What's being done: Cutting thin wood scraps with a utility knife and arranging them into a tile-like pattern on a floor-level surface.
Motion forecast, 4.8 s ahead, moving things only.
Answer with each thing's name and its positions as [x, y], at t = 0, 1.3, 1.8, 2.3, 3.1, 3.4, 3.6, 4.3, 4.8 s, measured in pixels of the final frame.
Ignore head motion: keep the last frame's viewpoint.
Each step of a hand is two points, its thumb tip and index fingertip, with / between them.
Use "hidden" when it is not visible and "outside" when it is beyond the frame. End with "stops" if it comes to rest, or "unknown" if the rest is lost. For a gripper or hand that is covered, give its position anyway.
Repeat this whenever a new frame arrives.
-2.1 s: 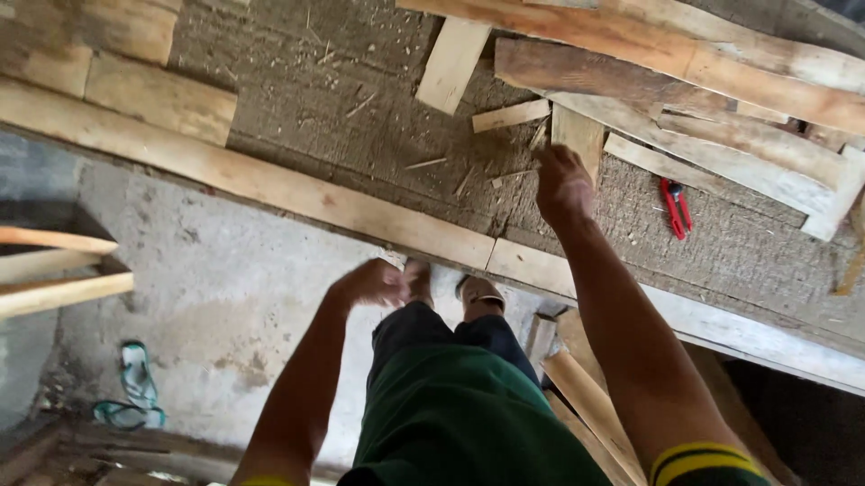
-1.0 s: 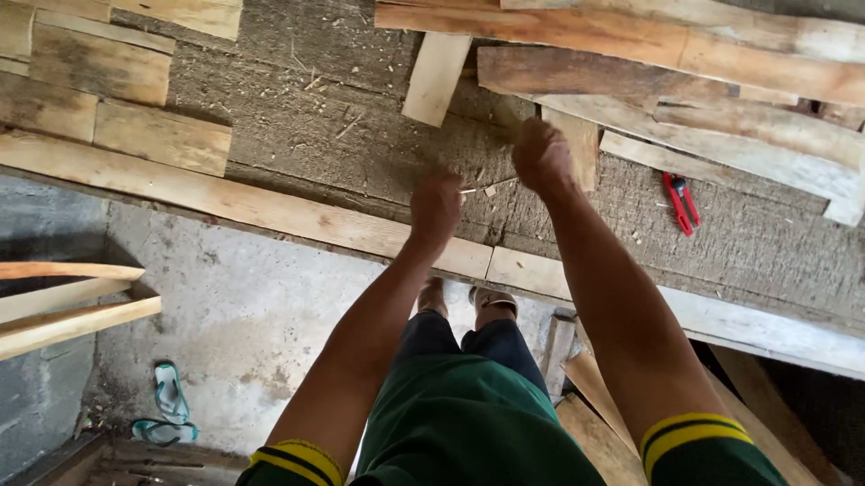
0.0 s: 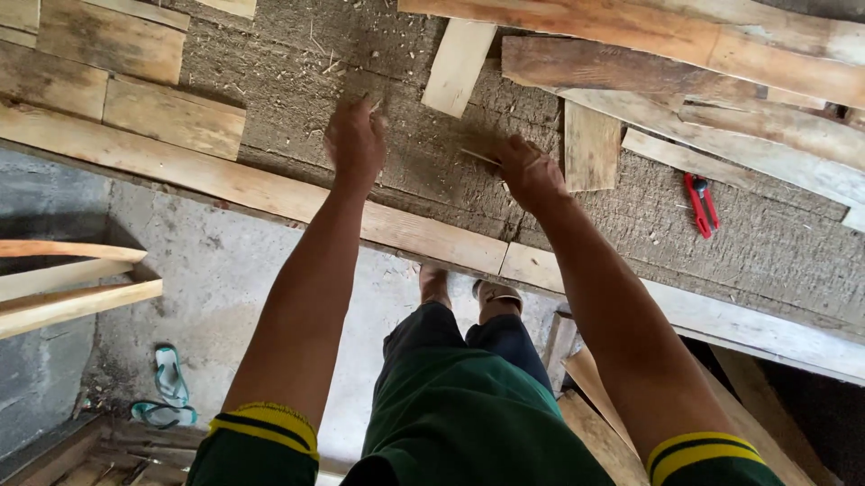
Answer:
small narrow wood scrap: [487, 158] [504, 172] [500, 170] [510, 164] [355, 246] [343, 309] [365, 291] hidden hidden
bunch of small wood splinters: [374, 108] [353, 87] [345, 65] [369, 77] hidden hidden hidden hidden hidden
left hand: [378, 116]/[370, 99] [353, 97]/[345, 78] [330, 59]/[341, 65] [358, 80]/[350, 60] [380, 255]/[390, 246] [339, 298]/[357, 291] [363, 277]/[379, 275] [436, 299]/[437, 318] [483, 123]/[443, 82]
right hand: [495, 166]/[491, 154] [524, 181]/[521, 172] [525, 188]/[523, 176] [521, 182]/[528, 182] [397, 310]/[391, 259] [376, 353]/[354, 312] [381, 369]/[357, 336] [521, 287]/[525, 255] [677, 185]/[693, 154]

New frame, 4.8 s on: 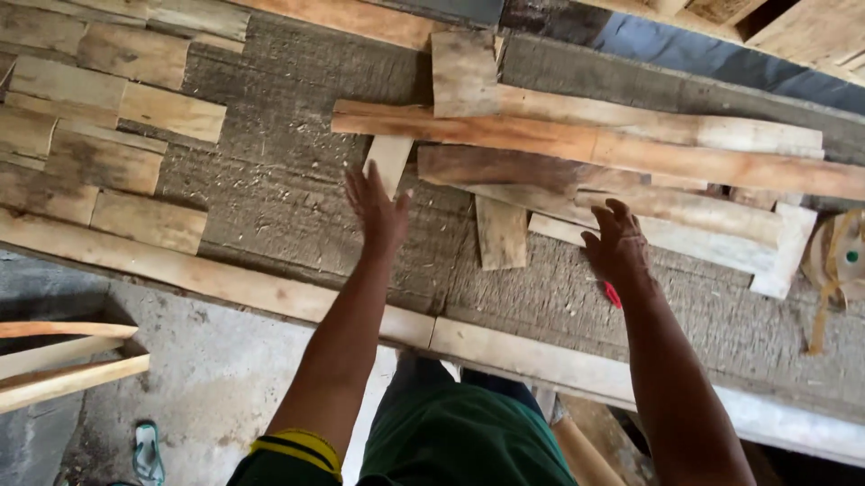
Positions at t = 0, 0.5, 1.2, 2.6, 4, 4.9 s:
squarish pale veneer sheet: [465, 74] [465, 74] [507, 91] [533, 212] stops
left hand: [409, 190]/[367, 160] [443, 192]/[402, 163] [440, 196]/[407, 169] [446, 196]/[416, 171] [458, 217]/[437, 201] [463, 219]/[439, 198]
right hand: [585, 235]/[594, 207] [505, 101]/[527, 58] [547, 99]/[543, 93] [457, 136]/[457, 98] [449, 120]/[447, 107] [416, 136]/[412, 129]

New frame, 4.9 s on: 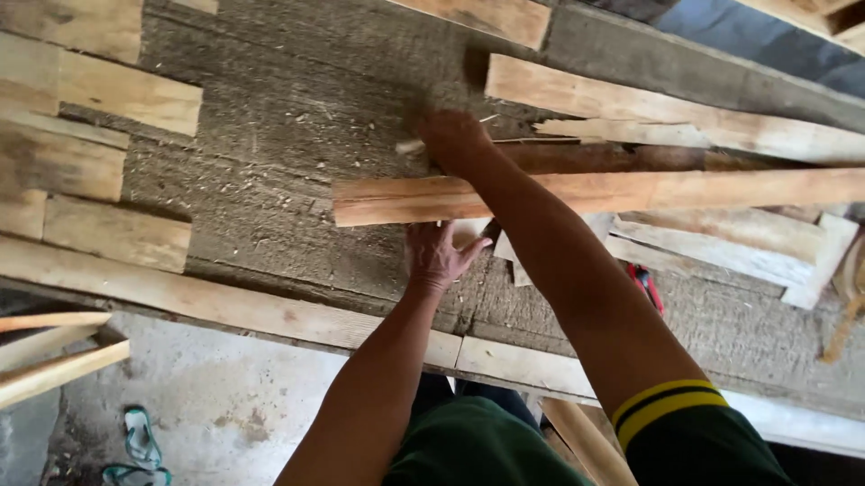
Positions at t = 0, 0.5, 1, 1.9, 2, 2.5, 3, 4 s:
jagged narrow veneer strip: [622, 132] [617, 135] hidden hidden hidden [589, 88] [557, 300] [413, 322]
thin wood sliver: [538, 140] [538, 140] [538, 140] [559, 129] [558, 129] [547, 195] [534, 277] [494, 371]
left hand: [487, 246]/[456, 214] [497, 244]/[458, 213] [504, 235]/[465, 208] [505, 234]/[464, 205] [503, 233]/[461, 204] [497, 225]/[466, 191] [466, 206]/[460, 203] [410, 321]/[429, 314]
right hand: [433, 144]/[429, 133] [648, 130]/[635, 120] [653, 143]/[660, 126] [587, 140]/[588, 132] [592, 135]/[593, 135] [615, 128]/[621, 131] [537, 313]/[524, 300] [470, 342]/[460, 342]

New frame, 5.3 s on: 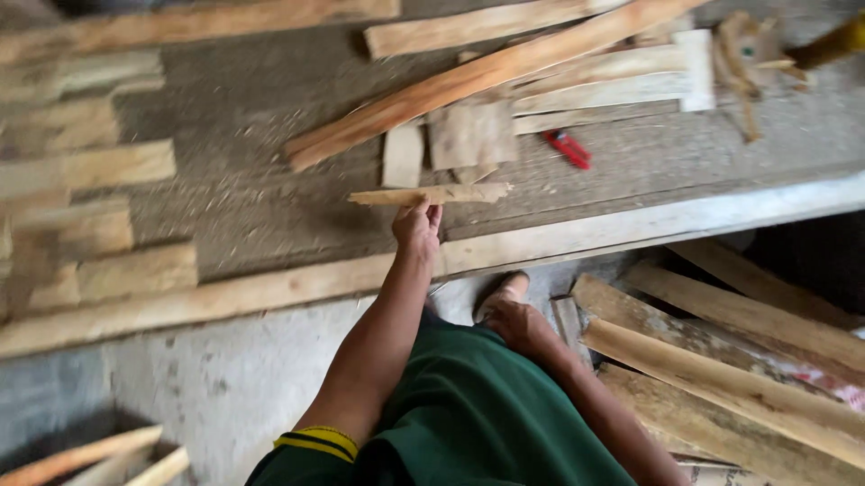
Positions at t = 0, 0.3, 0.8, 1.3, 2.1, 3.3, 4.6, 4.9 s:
jagged narrow veneer strip: [430, 194] [466, 144] [414, 180] stops
left hand: [426, 195]/[421, 192] [433, 167]/[434, 172] [443, 235]/[416, 215] [482, 233]/[450, 212] [652, 206]/[639, 157] [644, 211]/[631, 161] [665, 217]/[654, 170] [663, 208]/[648, 167]
right hand: [492, 325]/[486, 312] [520, 304]/[516, 289] [574, 239]/[571, 226] [714, 220]/[725, 205] outside outside outside outside

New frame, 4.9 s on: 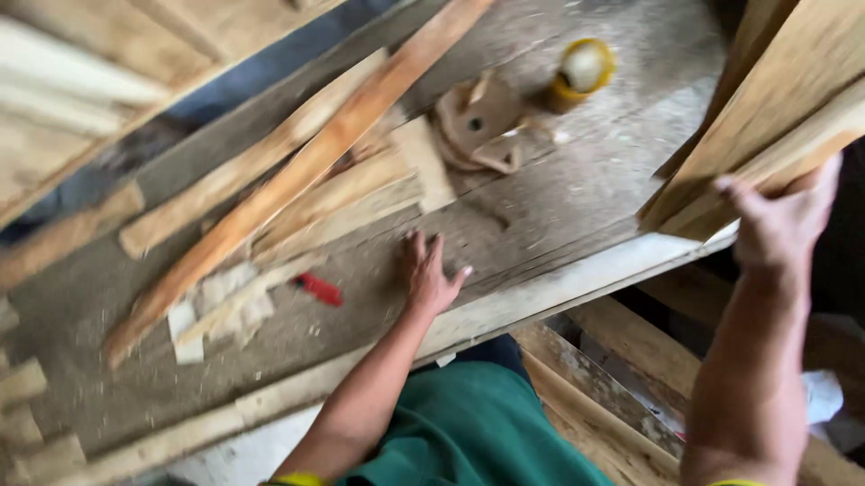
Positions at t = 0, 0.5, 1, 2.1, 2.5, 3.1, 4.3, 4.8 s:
red utility knife: [319, 288] [319, 288] [319, 288] [319, 288] [320, 262] [337, 263] [239, 340] [255, 320]
bundle of veneer strips: [770, 115] [461, 165] [342, 197] [311, 189] stops
wide tan veneer strip: [770, 88] [410, 199] [274, 244] [237, 224] [237, 224] [239, 224] [181, 290] [248, 286]
left hand: [468, 271]/[438, 235] [354, 330]/[363, 318] [244, 439]/[269, 414] [210, 322]/[236, 315] [233, 308]/[231, 312] [214, 308]/[182, 309] [159, 384]/[189, 359] [160, 415]/[191, 389]
right hand: [715, 183]/[798, 131] [388, 315]/[418, 275] [254, 326]/[287, 302] [260, 311]/[269, 297] [325, 265]/[330, 241] [358, 270]/[353, 254] [229, 350]/[235, 333] [241, 316]/[248, 302]

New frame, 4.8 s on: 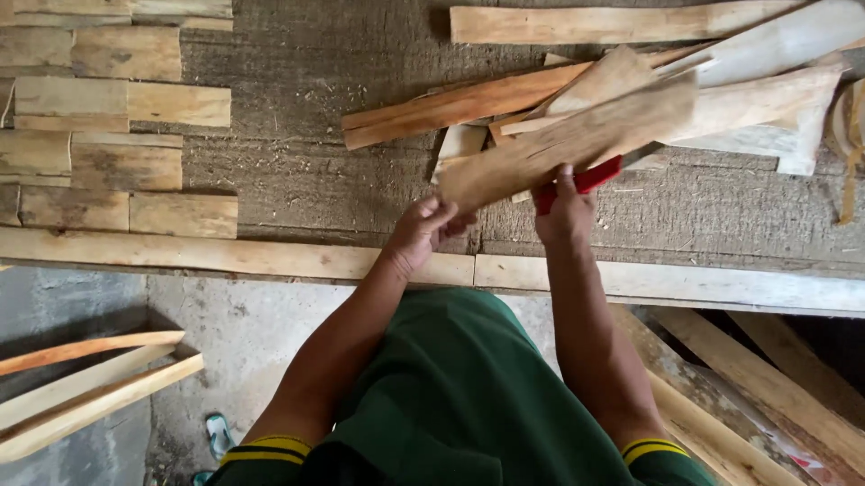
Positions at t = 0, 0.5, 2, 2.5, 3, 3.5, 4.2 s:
red utility knife: [588, 180] [587, 189] [441, 154] [441, 152] [436, 154] [462, 159] [449, 208]
long orange wood strip: [514, 94] [514, 94] [495, 88] [514, 82] [505, 79] [520, 78] [513, 71]
wide tan veneer strip: [568, 142] [561, 153] [368, 71] [386, 78] [390, 82] [396, 84] [406, 96]
left hand: [446, 200]/[463, 197] [452, 186]/[451, 172] [264, 106]/[267, 101] [271, 93]/[269, 86] [273, 92]/[274, 88] [285, 96]/[284, 95] [296, 101]/[296, 101]
right hand: [568, 165]/[566, 157] [567, 173]/[559, 172] [404, 140]/[399, 113] [408, 138]/[411, 120] [404, 136]/[401, 121] [434, 143]/[437, 132] [407, 195]/[422, 173]

